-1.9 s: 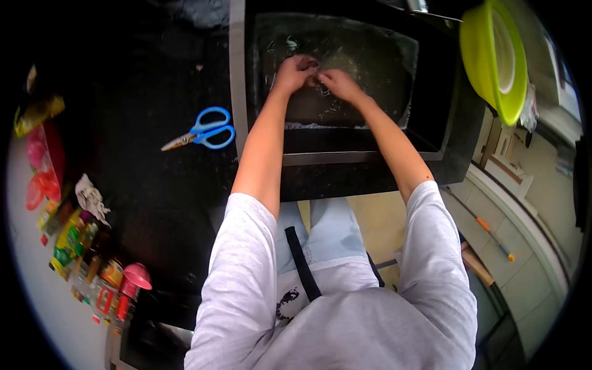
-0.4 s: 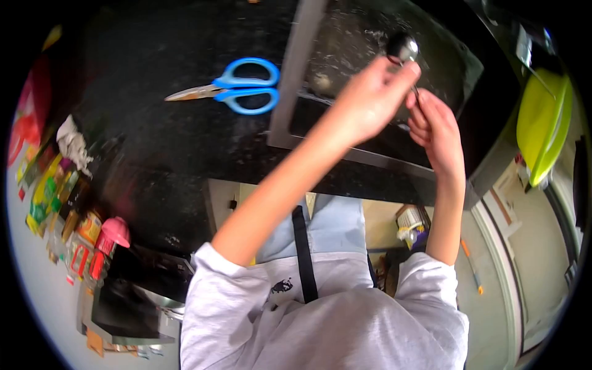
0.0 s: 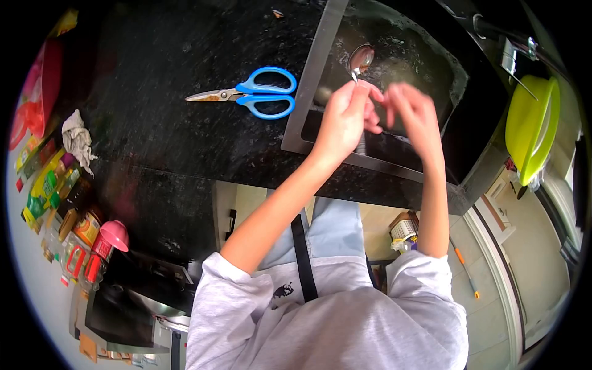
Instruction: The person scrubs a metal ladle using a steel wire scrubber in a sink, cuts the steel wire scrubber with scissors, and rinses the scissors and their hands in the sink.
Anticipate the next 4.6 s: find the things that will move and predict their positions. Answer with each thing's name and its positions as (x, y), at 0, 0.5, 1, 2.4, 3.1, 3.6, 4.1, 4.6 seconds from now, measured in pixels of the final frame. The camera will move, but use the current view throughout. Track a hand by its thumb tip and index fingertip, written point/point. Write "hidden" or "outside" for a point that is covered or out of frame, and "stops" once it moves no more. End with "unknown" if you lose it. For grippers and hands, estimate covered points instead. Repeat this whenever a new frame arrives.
small metal ladle: (356, 81) (350, 75) (309, 120) (296, 120) (298, 121) (292, 121) (293, 123) (286, 120)
steel wire scrubber: hidden (385, 52) (372, 104) (321, 109) (308, 95) (301, 89) (304, 100) (295, 95)
left hand: (364, 81)/(378, 99) (352, 78)/(364, 92) (310, 130)/(316, 141) (278, 92)/(269, 88) (279, 96)/(271, 104) (273, 100)/(263, 111) (275, 101)/(266, 113) (267, 97)/(257, 110)
right hand: (388, 93)/(382, 90) (373, 57)/(380, 40) (363, 95)/(367, 79) (312, 103)/(315, 87) (308, 95)/(313, 79) (298, 93)/(306, 84) (297, 89)/(311, 85) (284, 87)/(301, 85)

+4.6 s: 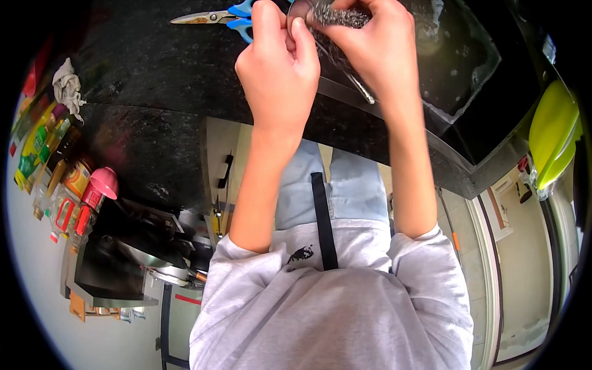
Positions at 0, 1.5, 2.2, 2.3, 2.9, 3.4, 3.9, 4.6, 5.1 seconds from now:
small metal ladle: (324, 49) (327, 48) (341, 56) (342, 58) (331, 49) (327, 44) (322, 45) (343, 55) hidden
steel wire scrubber: (339, 22) (411, 72) (421, 45) (422, 45) (364, 49) (363, 41) (357, 46) (414, 76) (386, 75)
left hand: (302, 18)/(287, 32) (306, 52)/(292, 28) (314, 60)/(302, 27) (314, 61)/(306, 28) (327, 51)/(323, 22) (326, 48)/(323, 28) (320, 45)/(315, 26) (317, 45)/(334, 30) (334, 58)/(362, 62)
right hand: (327, 11)/(349, 13) (391, 64)/(395, 42) (409, 39)/(398, 2) (400, 30)/(414, 11) (348, 43)/(359, 34) (346, 39)/(358, 29) (343, 38)/(359, 32) (408, 55)/(415, 37) (367, 59)/(368, 31)

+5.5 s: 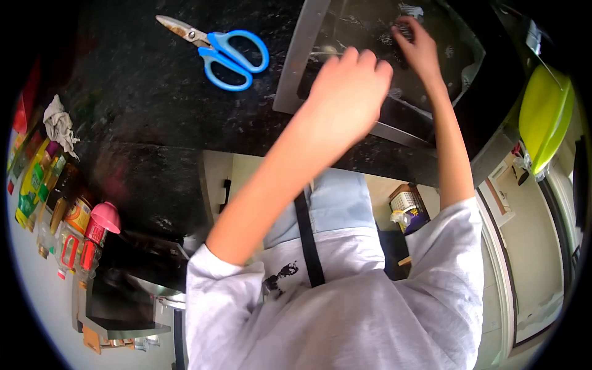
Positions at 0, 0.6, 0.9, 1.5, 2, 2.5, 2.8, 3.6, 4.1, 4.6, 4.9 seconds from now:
small metal ladle: hidden hidden hidden (413, 11) (418, 39) (423, 53) (422, 71) hidden hidden (467, 79) (480, 54)
small metal ladle: hidden hidden hidden hidden hidden hidden hidden hidden (549, 182) (525, 306) (269, 164)
left hand: (368, 86)/(373, 72) (378, 47)/(377, 43) (371, 7)/outside outside (352, 9)/outside (316, 33)/(329, 19) (329, 43)/(336, 42) (364, 33)/(360, 27) (540, 203)/(534, 188) (504, 326)/(493, 306) (257, 178)/(267, 169)
right hand: (396, 29)/(400, 19) (391, 40)/(391, 27) (372, 36)/(363, 36) (422, 22)/(410, 30) (432, 52)/(423, 54) (434, 62)/(428, 61) (432, 78)/(428, 77) (412, 72)/(409, 75) (467, 100)/(460, 93) (470, 96)/(460, 88) (493, 80)/(481, 65)

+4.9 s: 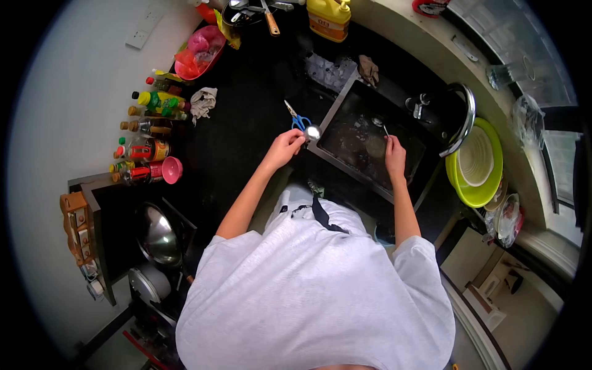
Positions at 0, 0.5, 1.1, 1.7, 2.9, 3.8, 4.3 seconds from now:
small metal ladle: (384, 129) (264, 1) hidden hidden hidden hidden hidden
small metal ladle: (307, 137) (285, 124) (278, 121) (317, 153) (317, 160) stops
left hand: (304, 137)/(305, 141) (281, 132)/(285, 129) (276, 118)/(274, 127) (319, 152)/(314, 159) (322, 162)/(316, 156) stops
right hand: (390, 136)/(388, 134) outside (360, 116)/(362, 114) (367, 159)/(369, 144) (328, 153)/(330, 150) (322, 151)/(324, 150) (324, 153)/(326, 154)

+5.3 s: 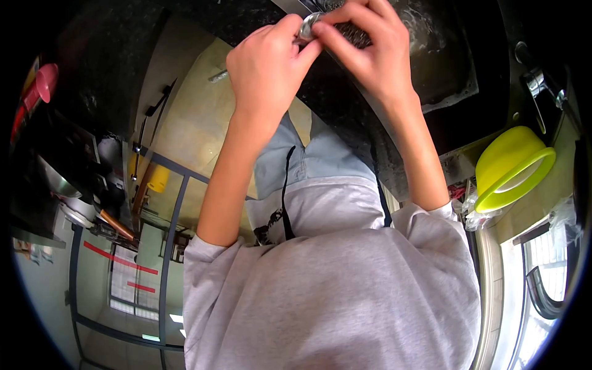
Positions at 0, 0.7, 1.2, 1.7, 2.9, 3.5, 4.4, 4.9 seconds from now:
small metal ladle: (303, 31) (342, 40) (351, 42) (374, 20) (398, 71) (470, 119) (401, 69) (352, 40)
steel wire scrubber: (350, 31) (390, 49) (399, 49) (418, 49) (435, 113) (477, 162) (425, 63) (405, 7)
left hand: (320, 42)/(297, 43) (349, 52)/(335, 38) (356, 59)/(343, 38) (376, 43)/(375, 29) (394, 92)/(398, 83) (450, 135)/(463, 122) (386, 75)/(353, 81) (336, 45)/(312, 57)
right hand: (322, 25)/(330, 17) (364, 32)/(364, 29) (361, 51)/(375, 42) (389, 33)/(397, 28) (448, 65)/(423, 60) (505, 149)/(494, 134) (411, 64)/(419, 58) (367, 50)/(370, 24)

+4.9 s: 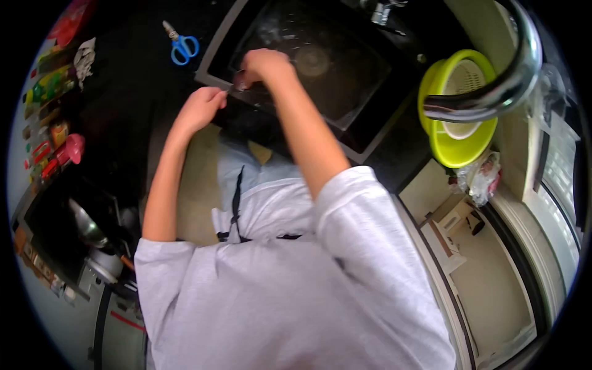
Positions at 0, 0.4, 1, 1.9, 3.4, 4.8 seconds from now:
small metal ladle: (233, 87) (182, 74) (205, 79) hidden (357, 93) (337, 79)
steel wire scrubber: (248, 50) (233, 36) (240, 69) hidden hidden hidden
left hand: (224, 94)/(218, 107) (182, 82)/(184, 94) (198, 90)/(196, 108) (295, 64)/(294, 62) (387, 35)/(396, 28) (337, 62)/(348, 64)
right hand: (247, 88)/(249, 72) (191, 54)/(199, 45) (225, 65)/(226, 56) (308, 49)/(317, 46) (357, 114)/(352, 114) (336, 94)/(338, 94)

